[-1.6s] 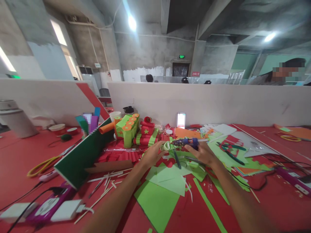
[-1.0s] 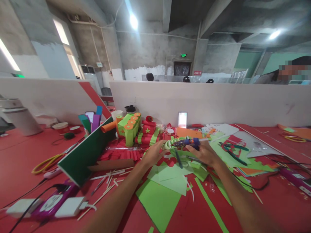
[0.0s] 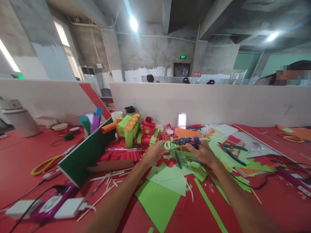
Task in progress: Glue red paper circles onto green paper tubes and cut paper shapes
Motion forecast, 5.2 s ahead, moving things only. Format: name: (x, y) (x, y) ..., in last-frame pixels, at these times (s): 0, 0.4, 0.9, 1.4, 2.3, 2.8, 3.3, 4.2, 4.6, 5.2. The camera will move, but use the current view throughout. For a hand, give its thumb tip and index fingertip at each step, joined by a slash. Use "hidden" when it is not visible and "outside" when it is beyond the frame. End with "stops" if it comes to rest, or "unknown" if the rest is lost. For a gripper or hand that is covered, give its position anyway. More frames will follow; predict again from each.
blue hot glue gun: (189, 141) (188, 143) (194, 141) (198, 140) (199, 149) (201, 150) (201, 150) (201, 150) (201, 150) hidden
red paper circle: hidden hidden hidden hidden hidden hidden (174, 157) (176, 154) (171, 136) (166, 140)
left hand: (168, 151)/(167, 143) (168, 151)/(167, 143) (167, 150)/(167, 143) (164, 146)/(163, 141) (164, 145)/(163, 140) (164, 146)/(162, 141) (164, 146)/(163, 140) (165, 147)/(164, 142) stops
right hand: (186, 145)/(191, 151) (186, 145)/(189, 151) (194, 145)/(193, 153) (200, 152)/(198, 148) (199, 153)/(202, 150) (169, 168)/(168, 161) (175, 156)/(174, 156) (177, 152)/(177, 153) (171, 133)/(172, 133) (166, 137)/(168, 138)

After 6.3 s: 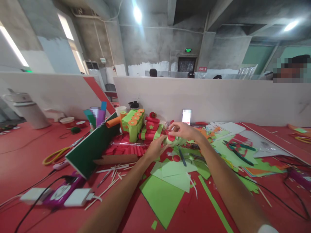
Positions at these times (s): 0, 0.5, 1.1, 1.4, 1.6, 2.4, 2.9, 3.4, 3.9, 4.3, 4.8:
row of light green paper tubes: (177, 140) (177, 141) (177, 141) (177, 141) (177, 141) (176, 141) (177, 139) (174, 139) (170, 137) (171, 138) (174, 140)
red paper circle: (172, 137) (171, 138) (171, 139) (171, 139) (171, 139) (171, 140) (169, 139) (166, 140) (163, 138) stops
right hand: (170, 136)/(169, 132) (171, 139)/(169, 133) (173, 141)/(169, 134) (173, 141)/(169, 134) (173, 142)/(169, 134) (170, 141)/(168, 135) (174, 135)/(171, 130) (180, 142)/(173, 138) (174, 141)/(170, 136) (176, 141)/(170, 133) (206, 148)/(212, 149)

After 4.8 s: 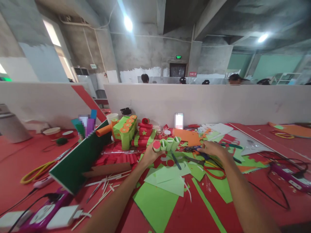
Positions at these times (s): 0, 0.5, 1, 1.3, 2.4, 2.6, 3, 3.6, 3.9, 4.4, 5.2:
blue hot glue gun: (198, 150) (199, 145) (205, 128) (190, 140) (183, 144) (183, 144) (184, 144) (185, 142) (186, 141) (188, 141) (189, 143)
red paper circle: (156, 144) (156, 144) (159, 146) stops
right hand: (198, 150)/(204, 150) (200, 148)/(206, 151) (204, 137)/(203, 137) (188, 145)/(186, 146) (181, 149)/(185, 149) (181, 149)/(186, 150) (181, 148)/(186, 149) (182, 146)/(187, 147) (183, 145)/(188, 148) (185, 145)/(190, 149) (186, 147)/(190, 148)

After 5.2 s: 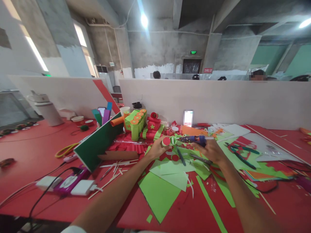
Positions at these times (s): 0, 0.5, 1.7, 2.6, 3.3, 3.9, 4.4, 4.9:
blue hot glue gun: (195, 140) (196, 139) (195, 141) (191, 143) (189, 142) (190, 140) (192, 138) (195, 138)

